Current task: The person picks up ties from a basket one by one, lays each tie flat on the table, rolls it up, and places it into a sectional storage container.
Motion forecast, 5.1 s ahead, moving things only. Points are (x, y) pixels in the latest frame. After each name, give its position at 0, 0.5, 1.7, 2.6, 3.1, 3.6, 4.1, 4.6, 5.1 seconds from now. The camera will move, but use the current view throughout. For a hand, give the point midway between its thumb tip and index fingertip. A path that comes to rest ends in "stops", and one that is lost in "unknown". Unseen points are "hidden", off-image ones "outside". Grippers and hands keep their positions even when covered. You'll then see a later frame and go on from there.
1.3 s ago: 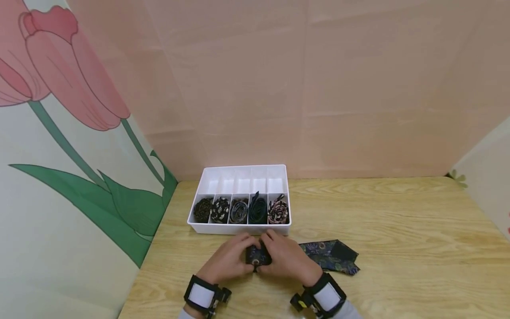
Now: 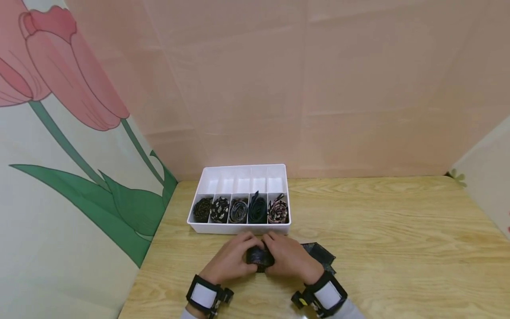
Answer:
dark paisley necktie: (260, 257) (262, 256) (265, 256) (265, 258) (267, 260) (266, 257) (267, 256) (269, 250) (266, 254)
left hand: (274, 257) (276, 257) (278, 257) (279, 258) (281, 259) (283, 251) (284, 255) (282, 249) (280, 255)
right hand: (277, 259) (280, 260) (283, 260) (284, 260) (286, 261) (287, 259) (287, 264) (288, 249) (294, 261)

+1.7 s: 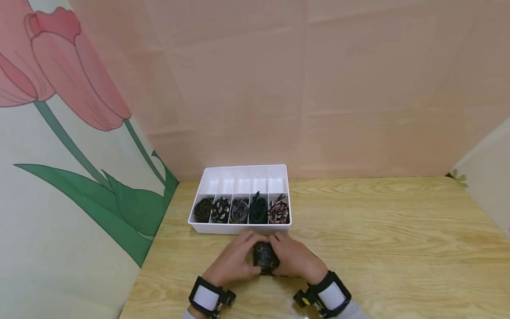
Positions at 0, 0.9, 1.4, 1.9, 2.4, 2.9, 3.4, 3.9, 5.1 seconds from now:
dark paisley necktie: (265, 256) (266, 258) (268, 260) (267, 257) (268, 256) (270, 250) (267, 254) (265, 250) (275, 173)
left hand: (278, 257) (280, 258) (281, 259) (284, 252) (284, 255) (282, 249) (281, 255) (283, 250) (287, 174)
right hand: (283, 260) (284, 260) (287, 261) (288, 260) (288, 264) (289, 250) (295, 261) (293, 260) (294, 256)

